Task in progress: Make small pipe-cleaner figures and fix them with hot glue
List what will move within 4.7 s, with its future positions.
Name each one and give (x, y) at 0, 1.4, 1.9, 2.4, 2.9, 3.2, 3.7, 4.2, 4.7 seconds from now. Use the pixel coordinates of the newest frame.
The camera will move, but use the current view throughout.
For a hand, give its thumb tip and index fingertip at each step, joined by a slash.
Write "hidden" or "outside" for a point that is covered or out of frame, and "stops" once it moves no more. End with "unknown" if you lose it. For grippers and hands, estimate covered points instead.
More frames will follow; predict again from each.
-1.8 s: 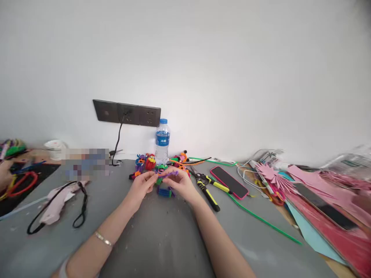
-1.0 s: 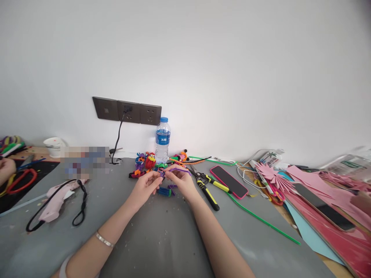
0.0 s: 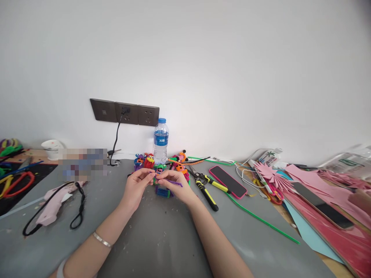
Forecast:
left hand: (156, 174)/(154, 173) (157, 173)/(156, 172) (158, 176)/(156, 176) (156, 176)/(153, 177) (158, 176)/(153, 178) (158, 177)/(155, 178) (163, 184)/(161, 186) (165, 188)/(161, 189) (162, 182)/(160, 184)
right hand: (160, 182)/(158, 180) (161, 175)/(162, 176) (160, 178)/(161, 179) (160, 180)/(161, 182) (161, 178)/(162, 178) (163, 177)/(164, 177) (162, 179)/(165, 180) (164, 180)/(166, 180) (163, 174)/(169, 175)

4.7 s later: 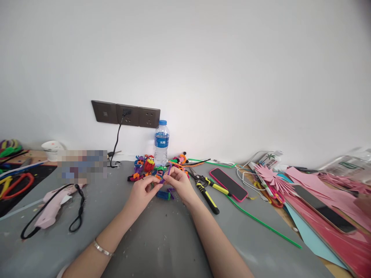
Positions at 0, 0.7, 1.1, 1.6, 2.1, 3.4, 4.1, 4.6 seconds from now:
left hand: (162, 184)/(161, 186) (163, 186)/(158, 191) (162, 186)/(156, 192) (159, 178)/(158, 180) (157, 175)/(155, 168) (163, 184)/(165, 177) (162, 182)/(160, 188) (163, 182)/(160, 190)
right hand: (164, 176)/(169, 178) (163, 178)/(169, 179) (162, 178)/(169, 179) (162, 178)/(165, 180) (161, 178)/(163, 179) (164, 184)/(165, 181) (162, 178)/(165, 178) (163, 176)/(166, 178)

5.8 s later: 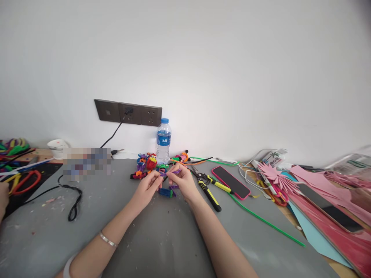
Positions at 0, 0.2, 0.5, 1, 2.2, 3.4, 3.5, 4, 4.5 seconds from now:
left hand: (163, 177)/(161, 185) (164, 177)/(164, 179) (162, 176)/(160, 179) (161, 175)/(157, 178) (163, 178)/(159, 185) (165, 182)/(164, 186) (164, 182)/(162, 186) (163, 182)/(161, 188) (162, 179)/(160, 184)
right hand: (167, 173)/(174, 175) (168, 174)/(173, 179) (165, 179)/(169, 185) (163, 180)/(168, 186) (165, 179)/(164, 180) (165, 179)/(168, 179) (164, 178)/(167, 178) (166, 176)/(167, 178) (169, 174)/(169, 176)

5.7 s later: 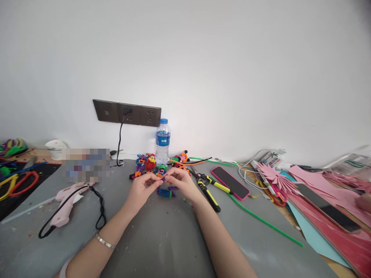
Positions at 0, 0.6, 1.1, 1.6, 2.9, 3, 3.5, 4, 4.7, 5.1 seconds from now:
left hand: (162, 181)/(161, 184) (165, 186)/(165, 189) (161, 180)/(159, 182) (163, 180)/(161, 181) (162, 179)/(161, 178) stops

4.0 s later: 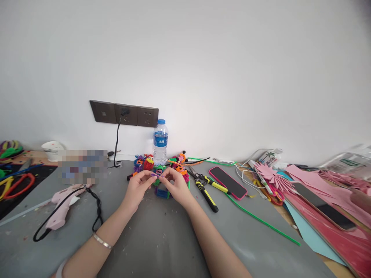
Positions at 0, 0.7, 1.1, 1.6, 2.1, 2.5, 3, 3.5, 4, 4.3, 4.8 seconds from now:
left hand: (157, 176)/(156, 177) (158, 178)/(156, 178) (158, 177)/(157, 178) (158, 178)/(158, 179) (158, 179)/(158, 181) (156, 183)/(158, 184) (158, 179)/(157, 180) (161, 183)/(159, 185) (163, 185)/(164, 183) (159, 183)/(160, 184) (158, 182)/(159, 184)

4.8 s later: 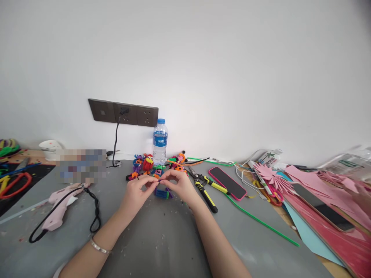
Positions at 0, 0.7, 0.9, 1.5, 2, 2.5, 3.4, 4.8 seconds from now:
purple pipe cleaner: (159, 181) (158, 179) (159, 180) (154, 177) (154, 176) (159, 179) (149, 176) (154, 180)
green pipe-cleaner figure: (159, 170) (159, 170) (159, 170) (159, 176) (159, 176) (159, 172) (155, 178) (158, 175)
left hand: (157, 182)/(158, 184) (157, 180)/(157, 180) (159, 181)/(157, 180) (157, 178)/(155, 176) (156, 178)/(157, 173) (159, 180)/(159, 179) (150, 175)/(150, 183) (154, 183)/(153, 183)
right hand: (160, 181)/(160, 181) (160, 179)/(160, 180) (161, 181)/(160, 181) (173, 186)/(166, 185) (172, 181)/(164, 178) (164, 176)/(161, 172) (164, 175)/(163, 171) (156, 184)/(156, 184)

